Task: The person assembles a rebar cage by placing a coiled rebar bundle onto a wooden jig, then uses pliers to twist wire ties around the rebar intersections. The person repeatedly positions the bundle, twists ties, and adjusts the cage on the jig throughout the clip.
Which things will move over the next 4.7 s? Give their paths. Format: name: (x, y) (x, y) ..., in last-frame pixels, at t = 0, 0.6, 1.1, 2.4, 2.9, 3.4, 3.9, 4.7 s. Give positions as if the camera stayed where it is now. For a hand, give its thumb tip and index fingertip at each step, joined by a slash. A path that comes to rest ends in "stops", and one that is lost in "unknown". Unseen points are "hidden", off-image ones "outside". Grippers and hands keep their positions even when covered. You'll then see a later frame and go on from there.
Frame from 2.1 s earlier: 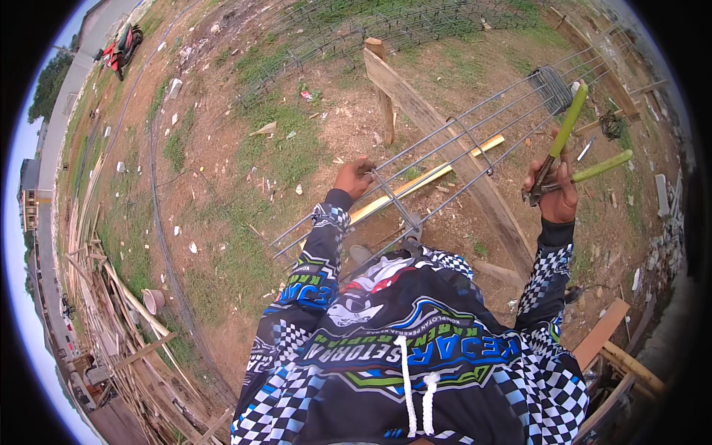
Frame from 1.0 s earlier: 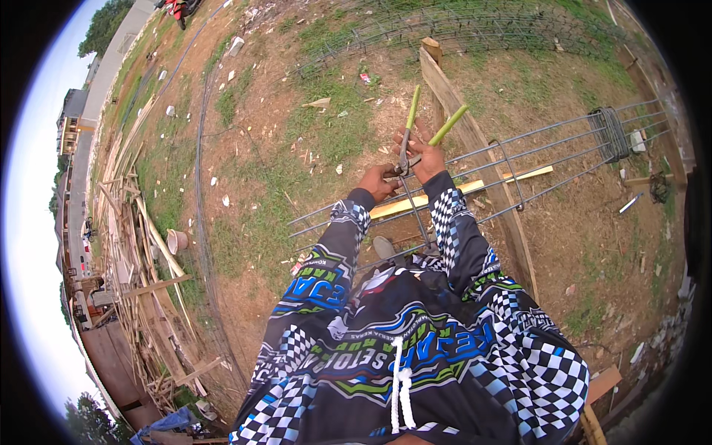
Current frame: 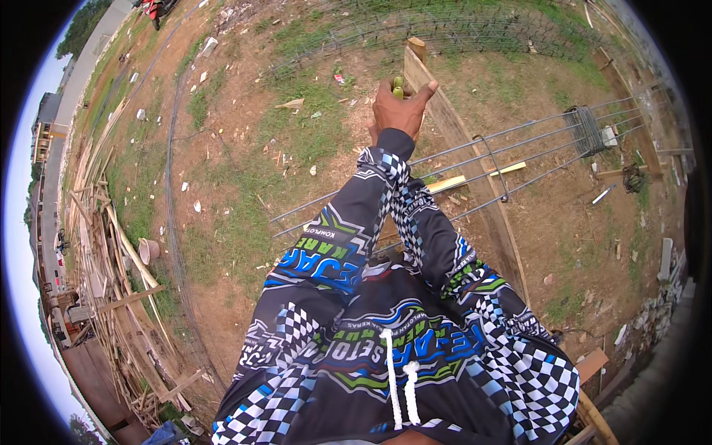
pliers with green handles: (397, 91) (439, 187) (385, 103) (389, 111) (405, 140) (386, 112) (380, 124) (388, 128)
left hand: (430, 88)/(399, 86) (447, 208)/(445, 193) (428, 93)/(404, 96) (414, 81)/(404, 91) (429, 125)/(416, 132) (394, 78)/(385, 81) (390, 85)/(399, 104) (391, 89)/(397, 116)
right hand: (377, 126)/(388, 121) (388, 172)/(397, 158) (369, 143)/(386, 135) (367, 130)/(373, 125) (366, 135)/(381, 122) (363, 125)/(367, 123) (361, 135)/(368, 131) (363, 146)/(376, 141)

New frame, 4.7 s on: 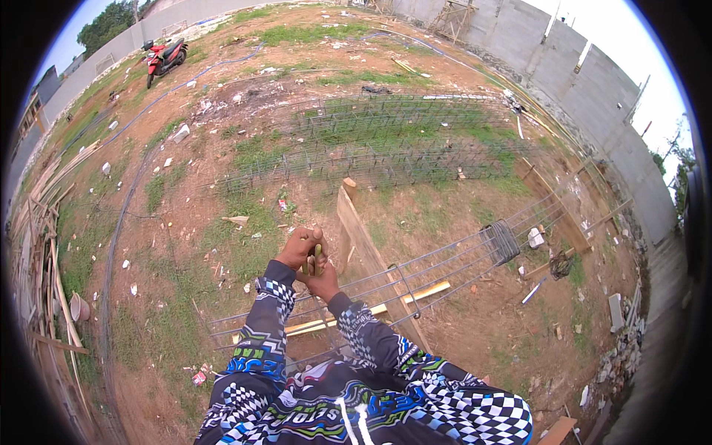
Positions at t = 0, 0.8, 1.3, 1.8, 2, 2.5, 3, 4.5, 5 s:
pliers with green handles: (315, 256) (301, 266) (398, 386) (398, 408) (448, 377) (434, 383) (433, 373) stops
left hand: (322, 224)/(325, 247) (250, 212)/(274, 203) (339, 283)/(341, 277) (325, 284)/(320, 277) (291, 285)/(292, 280) (280, 332)/(280, 328) (392, 402)/(394, 395) (556, 436)/(544, 410) (553, 388)/(548, 386)
right hand: (295, 270)/(307, 266) (300, 258)/(295, 247) (391, 382)/(393, 380) (396, 418)/(405, 412) (447, 392)/(449, 384) (448, 369)/(451, 361) outside (512, 401)/(500, 407) (543, 361)/(525, 377)

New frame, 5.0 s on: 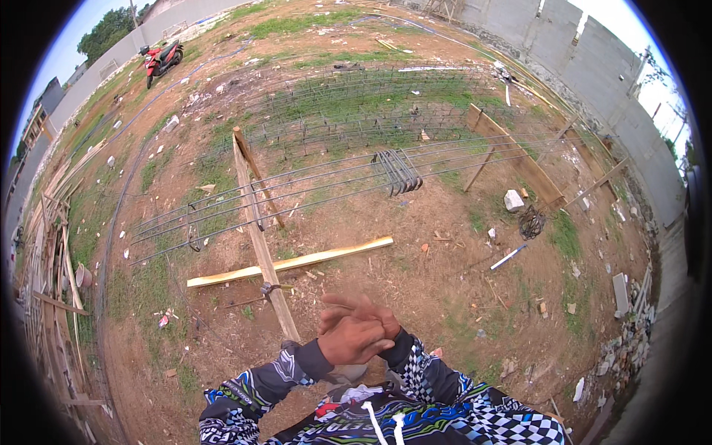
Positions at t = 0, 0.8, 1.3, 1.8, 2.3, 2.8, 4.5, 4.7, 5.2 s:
left hand: (387, 344)/(379, 338) (287, 356)/(274, 351) (305, 345)/(298, 341) (394, 356)/(396, 357) (425, 368)/(434, 353) (421, 361)/(431, 348) (249, 174)/(253, 165) (243, 174)/(248, 166) (229, 187)/(232, 183)
right hand: (370, 293)/(333, 305) (445, 342)/(445, 342) (409, 318)/(409, 319) (414, 314)/(414, 313) (397, 314)/(394, 313) (391, 325)/(393, 325) (395, 169)/(389, 180) (387, 176)/(383, 188) (395, 176)/(388, 190)

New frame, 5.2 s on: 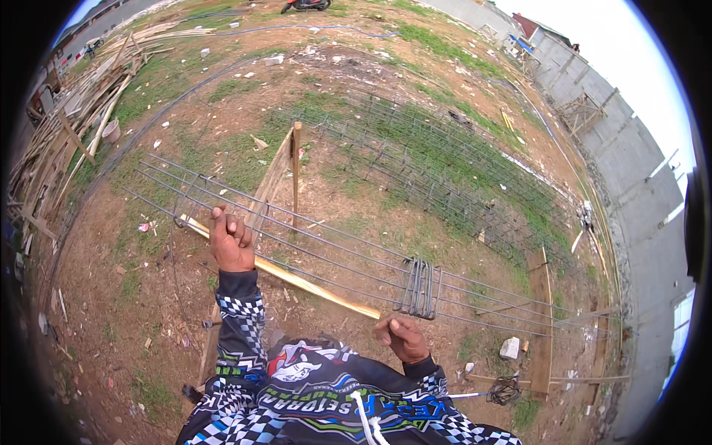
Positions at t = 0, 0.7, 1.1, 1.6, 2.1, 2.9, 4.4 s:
left hand: (215, 210)/(223, 205) (209, 221)/(216, 216) (195, 218)/(201, 209) (175, 226)/(182, 217) (181, 223)/(188, 213) (292, 252)/(300, 246) (262, 246)/(254, 245)
right hand: (396, 321)/(379, 329) (378, 343)/(362, 343) (370, 354)/(359, 362) (355, 352)/(356, 362) (350, 362)/(339, 354) (368, 344)/(363, 342) (372, 294)/(376, 303)

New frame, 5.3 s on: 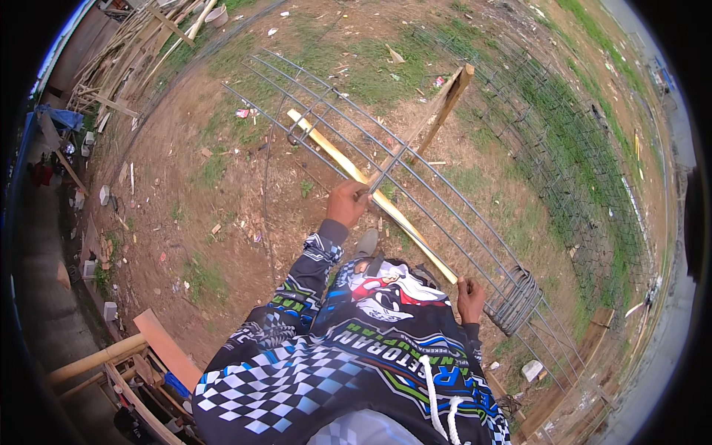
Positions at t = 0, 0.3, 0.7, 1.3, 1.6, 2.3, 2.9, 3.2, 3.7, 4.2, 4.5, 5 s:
right hand: (461, 278)/(463, 289) (462, 276)/(464, 284) (461, 276)/(464, 284) (465, 279)/(467, 284) (497, 301)/(503, 304) (505, 304)/(506, 310) (505, 303)/(508, 308) (506, 301)/(507, 307) (505, 302)/(506, 308) (507, 288)/(505, 294) (461, 250)/(465, 254) (499, 298)/(505, 301)

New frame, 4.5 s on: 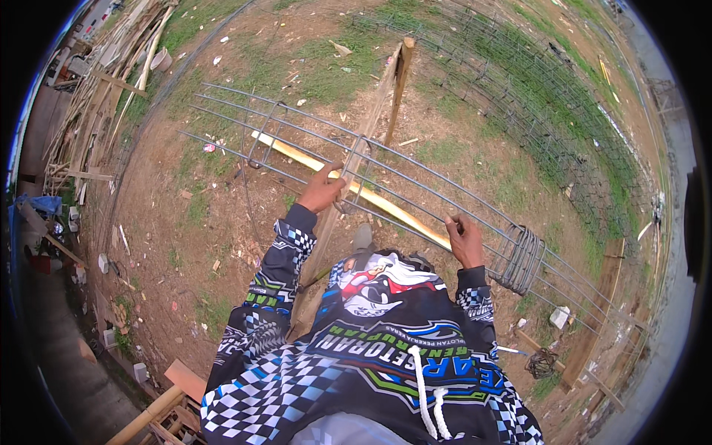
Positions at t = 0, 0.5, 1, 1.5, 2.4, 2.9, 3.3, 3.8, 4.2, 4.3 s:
rectangular steel stirrup: (353, 172) (345, 174) (344, 169) (333, 165) stops
rectangular steel stirrup: hidden (506, 249) (468, 218) (455, 212) (458, 216) (457, 217) (464, 219) (433, 207) (456, 216) (466, 225)
left hand: (343, 174)/(344, 179) (334, 172)/(340, 171) (338, 159)/(345, 166) (327, 154)/(332, 161) (336, 157)/(332, 155) (325, 186)/(297, 139) (319, 193)/(298, 140) (328, 192)/(321, 177) (395, 235)/(377, 180) (397, 231)/(377, 177)
right hand: (446, 222)/(451, 224) (502, 255)/(509, 257) (464, 214)/(464, 214) (456, 205)/(451, 211) (465, 205)/(458, 213) (464, 208)/(458, 212) (468, 214)/(461, 214) (436, 195)/(434, 201) (460, 206)/(457, 213) (471, 215)/(467, 220)

